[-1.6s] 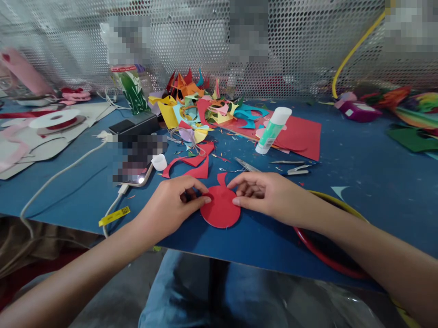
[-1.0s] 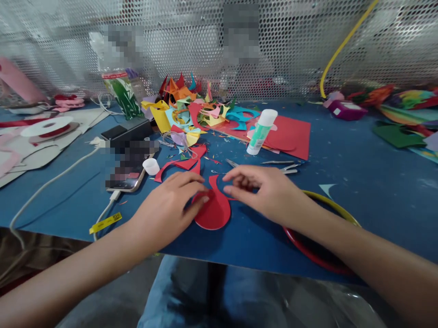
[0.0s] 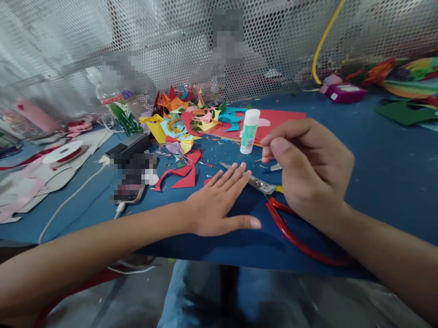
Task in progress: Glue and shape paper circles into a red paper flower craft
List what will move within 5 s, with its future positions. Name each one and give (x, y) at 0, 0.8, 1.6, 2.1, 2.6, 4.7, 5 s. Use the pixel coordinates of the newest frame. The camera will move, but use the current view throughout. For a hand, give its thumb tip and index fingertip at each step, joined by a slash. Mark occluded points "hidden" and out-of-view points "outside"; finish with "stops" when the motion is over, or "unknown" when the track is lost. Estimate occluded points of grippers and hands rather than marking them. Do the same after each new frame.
layered paper disc, orange and pink with red back: (211, 213) (209, 214) (210, 205) (155, 143) (171, 140) hidden hidden
white and green glue stick: (250, 131) (250, 131) (250, 131) (250, 131) (250, 131) (198, 130) (199, 125)
multicolored pleated paper flower: (179, 145) (179, 145) (179, 145) (179, 145) (179, 145) (159, 119) (160, 129)
stack of red paper circles: (270, 137) (270, 137) (270, 137) (270, 137) (270, 137) (270, 137) (253, 135)
left hand: (260, 221)/(250, 172) (197, 237)/(217, 219) (207, 208)/(214, 207) (145, 132)/(147, 129) (167, 124)/(166, 119) (164, 124)/(160, 116) (163, 138)/(158, 132)
right hand: (275, 136)/(266, 147) (249, 155)/(243, 166) (212, 204)/(213, 206) (222, 173)/(213, 184) (243, 157)/(230, 168) (209, 143)/(210, 137) (251, 135)/(251, 128)

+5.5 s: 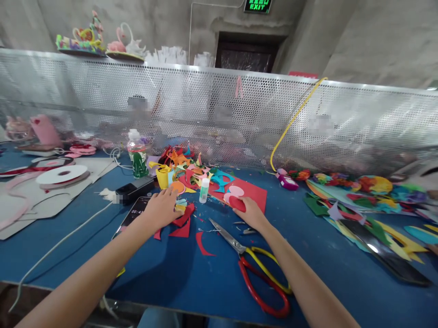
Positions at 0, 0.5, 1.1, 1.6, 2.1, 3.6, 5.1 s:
stack of red paper circles: (237, 203) (228, 213) (210, 235) (206, 244) (207, 243) (207, 249) (207, 249)
pink paper circle: (236, 191) (223, 202) (194, 225) (210, 202) hidden (237, 197) (237, 197)
single red paper circle: hidden hidden hidden hidden hidden (193, 226) (213, 224)
left hand: (183, 209)/(180, 192) (206, 223)/(209, 216) (203, 231)/(202, 230) (206, 202)/(204, 202) unknown

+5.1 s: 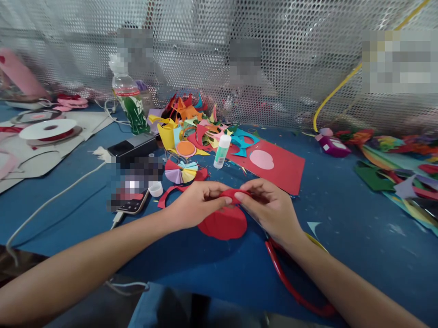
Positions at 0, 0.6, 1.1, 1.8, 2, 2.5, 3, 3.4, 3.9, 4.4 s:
single red paper circle: (231, 196) (231, 208) (227, 205) (230, 202) (234, 199) (224, 202) (234, 196) (235, 201) (234, 202) (228, 209)
left hand: (233, 199)/(240, 196) (226, 212)/(225, 222) (215, 214)/(228, 222) (233, 193)/(238, 201) (230, 191)/(234, 196) (230, 205)/(229, 202) (234, 199)/(237, 196) (236, 210)/(240, 201) (238, 209)/(242, 202) (234, 219)/(237, 213)
right hand: (237, 194)/(241, 191) (229, 209)/(231, 190) (236, 199)/(228, 190) (242, 200)/(234, 190) (249, 199)/(242, 201) (237, 212)/(229, 212) (239, 201)/(244, 207) (241, 200)/(245, 199) (241, 200)/(247, 200) (238, 208)/(240, 204)

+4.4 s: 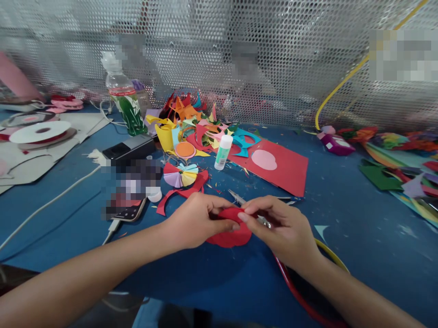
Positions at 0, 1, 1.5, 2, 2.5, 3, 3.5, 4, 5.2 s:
single red paper circle: (232, 216) (242, 201) (240, 208) (249, 202) (240, 195) (241, 198) (240, 203) (238, 207) (232, 205)
left hand: (239, 227)/(241, 220) (238, 200)/(246, 192) (230, 208)/(243, 200) (236, 203)/(239, 200) (232, 193)/(231, 188) (242, 214)/(241, 197) (237, 211)/(238, 196) (236, 214)/(236, 199) (235, 212)/(239, 205)
right hand: (243, 215)/(245, 210) (255, 197)/(246, 188) (256, 208)/(242, 201) (259, 211)/(249, 204) (245, 213)/(237, 215) (243, 206)/(260, 197) (245, 202)/(248, 192) (244, 205)/(246, 197) (245, 208)/(237, 189)

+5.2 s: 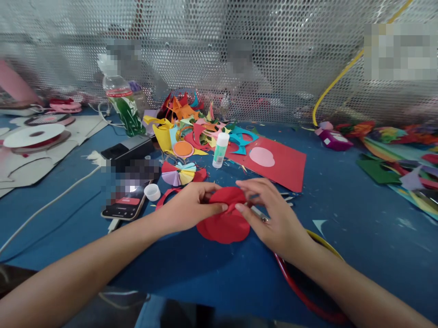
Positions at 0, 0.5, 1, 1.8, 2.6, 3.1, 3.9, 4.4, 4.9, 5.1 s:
single red paper circle: (229, 201) (228, 202) (230, 198) (229, 201) (229, 211) (224, 212) (232, 218) (227, 213) (231, 205) (232, 205)
left hand: (231, 208)/(235, 201) (230, 201)/(230, 193) (220, 199)/(229, 194) (226, 207)/(237, 193) (229, 210)/(238, 209) (225, 218)/(236, 212) (233, 215)/(237, 208) (235, 218)/(237, 210) (230, 205)/(235, 201) (231, 204)/(235, 202)
right hand: (241, 204)/(233, 185) (237, 210)/(242, 215) (240, 201)/(237, 205) (241, 206)/(240, 210) (242, 209)/(238, 200) (238, 213)/(235, 218) (232, 222)/(227, 224) (232, 215)/(226, 215) (237, 206)/(226, 202) (238, 205)/(228, 205)

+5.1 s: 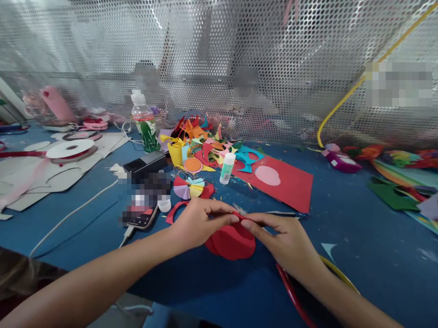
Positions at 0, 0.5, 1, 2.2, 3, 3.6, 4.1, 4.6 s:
single red paper circle: (239, 219) (237, 221) (232, 225) (237, 216) (236, 215) (238, 211) (239, 211) (244, 206)
white charging cable with yellow tag: (31, 255) (31, 255) (31, 255) (14, 268) outside outside outside (88, 262)
left hand: (238, 218)/(242, 217) (239, 219)/(244, 221) (236, 224)/(243, 225) (128, 237)/(126, 237) (119, 237)/(127, 243) (90, 265)/(91, 272) unknown
right hand: (245, 220)/(236, 219) (245, 221)/(240, 227) (243, 224)/(235, 226) (240, 220)/(233, 211) (240, 219)/(232, 210) (243, 215)/(235, 206) (245, 215)/(237, 206) (248, 210)/(241, 201)

